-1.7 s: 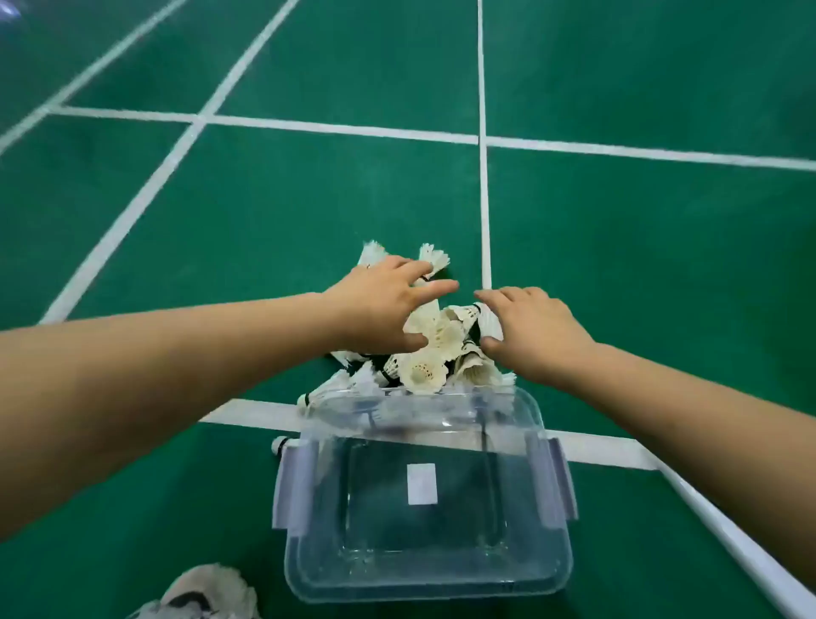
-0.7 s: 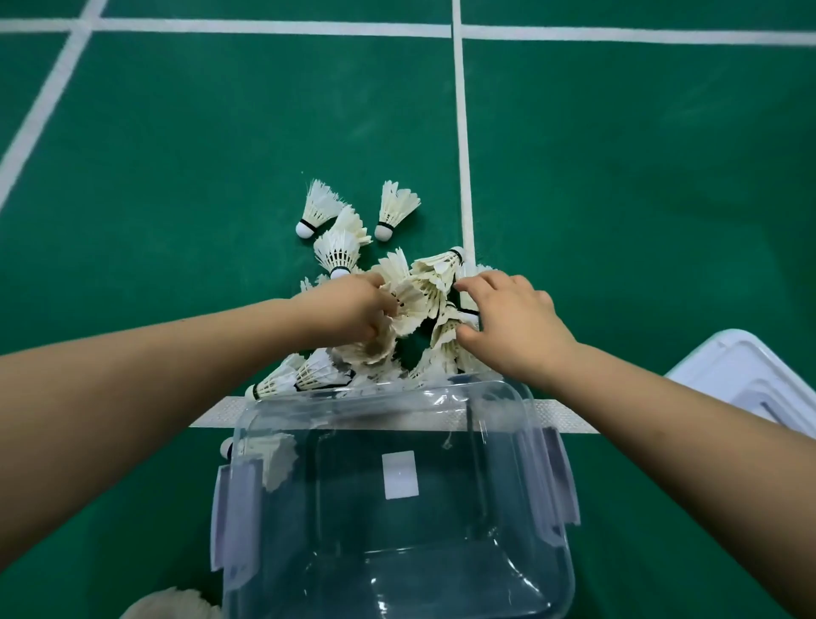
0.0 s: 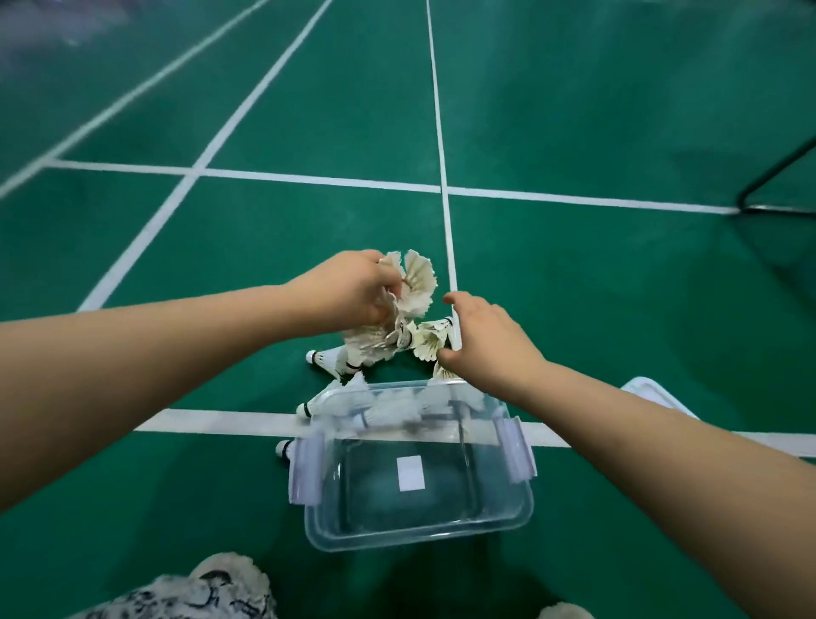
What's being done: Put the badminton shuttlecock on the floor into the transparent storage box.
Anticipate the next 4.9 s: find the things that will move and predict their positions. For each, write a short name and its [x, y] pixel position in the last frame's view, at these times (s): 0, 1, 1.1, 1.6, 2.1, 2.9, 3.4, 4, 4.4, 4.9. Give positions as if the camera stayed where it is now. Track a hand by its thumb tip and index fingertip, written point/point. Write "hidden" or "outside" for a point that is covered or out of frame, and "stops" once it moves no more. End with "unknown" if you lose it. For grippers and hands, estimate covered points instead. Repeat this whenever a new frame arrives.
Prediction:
bunch of white shuttlecocks: [393, 306] [344, 374] [340, 377] [324, 372] [326, 374] [346, 398] [363, 419] [342, 416] [336, 422] [332, 422]
white feather shuttlecock: hidden [363, 401] [397, 425] [421, 434] [386, 441] [372, 443] stops
white feather shuttlecock: hidden hidden hidden hidden hidden [362, 360] [389, 390] [419, 438] [408, 435] [394, 441]
left hand: [388, 304]/[399, 297] [340, 372]/[336, 371] [331, 374]/[333, 371] [295, 382]/[312, 369] [293, 389]/[312, 373] [323, 411]/[341, 401] [342, 433]/[358, 413] [314, 425]/[333, 410] [313, 426]/[333, 399] [309, 428]/[327, 412]
right hand: [437, 347]/[441, 293] [339, 421]/[356, 367] [348, 425]/[368, 370] [437, 442]/[432, 430] [408, 440]/[391, 438] [392, 406]/[392, 384] [397, 412]/[395, 408] [425, 437]/[430, 440] [423, 424]/[416, 436] [398, 436]/[403, 436]

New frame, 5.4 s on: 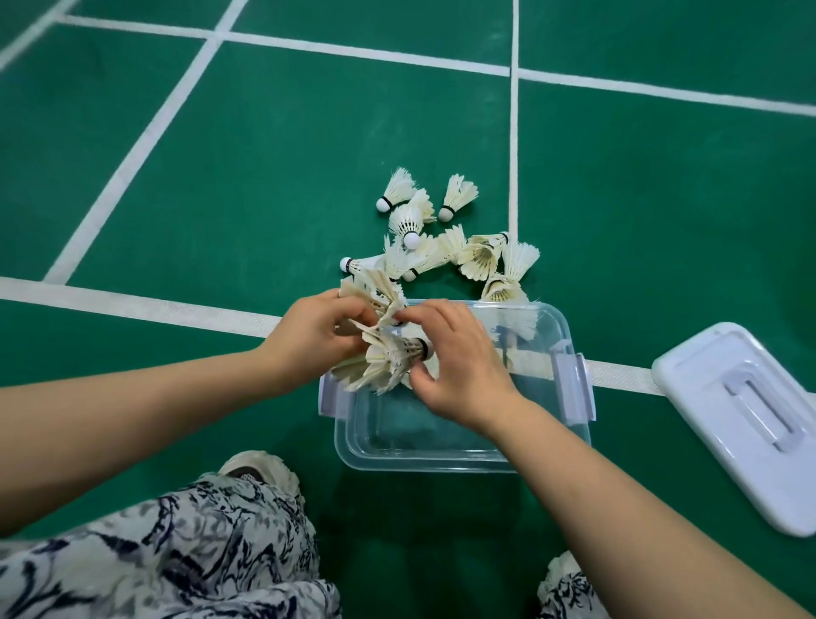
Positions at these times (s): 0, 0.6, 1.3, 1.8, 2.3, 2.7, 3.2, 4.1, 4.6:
bunch of white shuttlecocks: [379, 338] [362, 355] [362, 351] [358, 348] [364, 363] [364, 362] [369, 364] [375, 347] [372, 360]
white feather shuttlecock: [402, 351] [409, 363] [411, 350] [409, 344] [492, 353] [452, 361] stops
white feather shuttlecock: hidden hidden hidden hidden hidden hidden hidden [470, 354] [490, 352]
left hand: [358, 341]/[376, 330] [372, 340]/[370, 335] [371, 335]/[359, 325] [356, 324]/[347, 324] [366, 333]/[356, 333] [365, 335]/[354, 333] [368, 338]/[361, 336] [376, 321]/[395, 292] [377, 327]/[379, 324]
right hand: [411, 358]/[395, 313] [390, 373]/[400, 366] [416, 362]/[411, 342] [402, 356]/[404, 356] [494, 356]/[500, 368] [464, 363]/[464, 377] [450, 361]/[460, 335] [439, 368]/[471, 312] [485, 332]/[514, 331]

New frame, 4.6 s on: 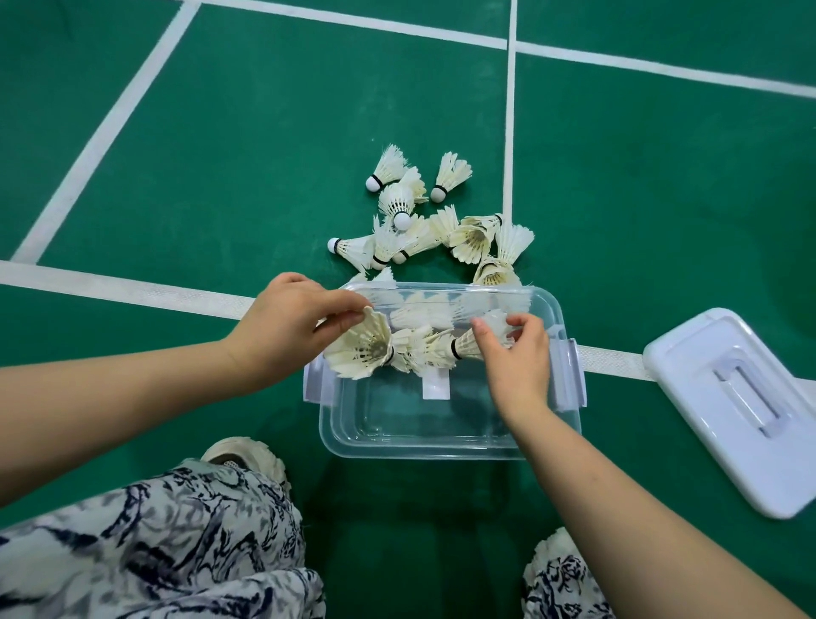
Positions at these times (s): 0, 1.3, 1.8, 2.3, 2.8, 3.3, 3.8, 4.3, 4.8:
bunch of white shuttlecocks: [358, 345] [371, 343] [416, 351] [484, 346] [479, 352] [477, 351] [487, 355] stops
white feather shuttlecock: [482, 337] [457, 346] hidden hidden hidden hidden [463, 353] stops
left hand: [363, 311]/[366, 307] [367, 314]/[367, 310] [420, 316]/[422, 300] [466, 324]/[474, 274] [440, 338]/[453, 298] [427, 345]/[443, 303] [399, 257]/[416, 214] [375, 254]/[382, 182] [369, 262]/[372, 213]
right hand: [477, 316]/[507, 315] [454, 350]/[472, 309] [400, 383]/[417, 306] [501, 356]/[499, 300] [480, 337]/[510, 340] [472, 334]/[495, 341] [482, 280]/[477, 274] [412, 241]/[419, 202] [399, 188]/[406, 163]

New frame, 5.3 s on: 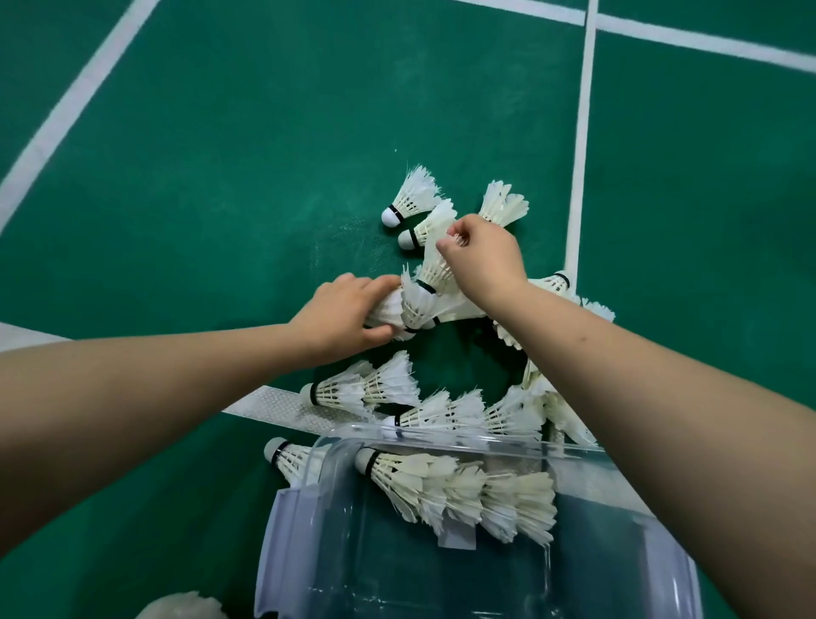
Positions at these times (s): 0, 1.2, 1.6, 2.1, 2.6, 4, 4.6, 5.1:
white feather shuttlecock: [440, 265] [513, 536] [423, 614] [392, 582] stops
white feather shuttlecock: [416, 301] [387, 503] [372, 514] [387, 558] [415, 569] [424, 590] [437, 588] [437, 588]
white feather shuttlecock: [386, 311] [340, 542] [322, 552] [341, 578] [373, 578] [391, 571] [425, 583] [431, 588]
left hand: [395, 322]/[401, 275] [384, 555]/[410, 433] [354, 571]/[381, 452] outside/[398, 485] outside/[432, 486] [411, 614]/[454, 474] outside/[486, 494] outside/[496, 488]
right hand: [442, 233]/[443, 234] [564, 518]/[577, 586] [456, 585]/outside [427, 597]/[431, 587] [413, 515]/[426, 597] [422, 599]/[431, 593] [505, 552]/[505, 535] [514, 514]/[511, 539]

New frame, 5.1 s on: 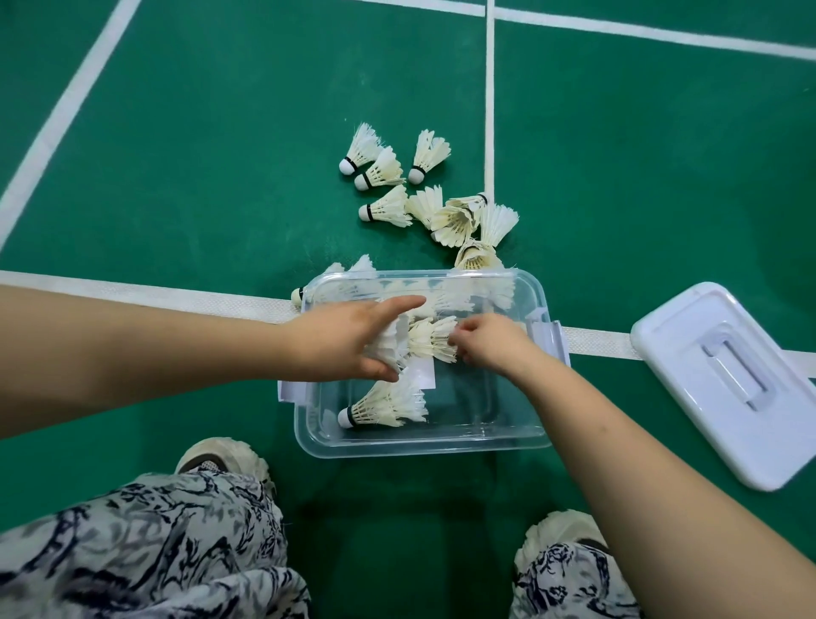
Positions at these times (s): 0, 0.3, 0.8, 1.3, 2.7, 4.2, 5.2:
white feather shuttlecock: [389, 342] [398, 342] [457, 361] [426, 390] [426, 397] stops
white feather shuttlecock: hidden hidden hidden hidden [482, 257] [422, 288] [468, 394]
white feather shuttlecock: [478, 258] [478, 258] [478, 258] [478, 258] [463, 267] [397, 287] [395, 327]
left hand: [403, 374]/[425, 289] [418, 369]/[427, 283] [398, 372]/[410, 277] [388, 367]/[403, 280] [476, 250]/[481, 246] [425, 316]/[428, 255] [409, 348]/[413, 295]
right hand: [450, 333]/[449, 350] [396, 318]/[407, 333] [469, 338]/[473, 349] [440, 377]/[447, 387] [502, 238]/[515, 257] [408, 294]/[391, 276] [488, 378]/[480, 390]

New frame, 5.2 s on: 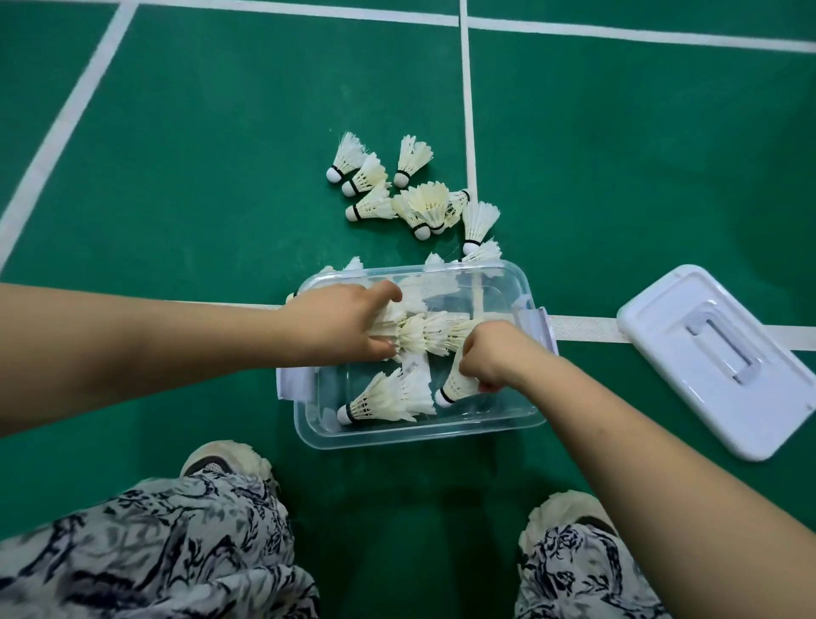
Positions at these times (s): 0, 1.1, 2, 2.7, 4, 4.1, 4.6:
white feather shuttlecock: [460, 382] [439, 387] stops
white feather shuttlecock: [386, 322] [425, 336] [462, 378] [459, 387] [457, 375] stops
cream feather shuttlecocks: [439, 207] [439, 207] [439, 207] [439, 207] [439, 207] [428, 203] [447, 187]
left hand: [399, 339]/[401, 290] [431, 356]/[427, 306] [420, 372]/[434, 287] [425, 400]/[441, 330] [367, 233]/[371, 224] [363, 238]/[365, 229] [382, 232]/[385, 221]
right hand: [479, 366]/[472, 378] [401, 327]/[418, 338] [484, 363]/[479, 373] [485, 395]/[484, 401] [416, 228]/[437, 167] [418, 225]/[431, 178] [453, 197]/[447, 161]

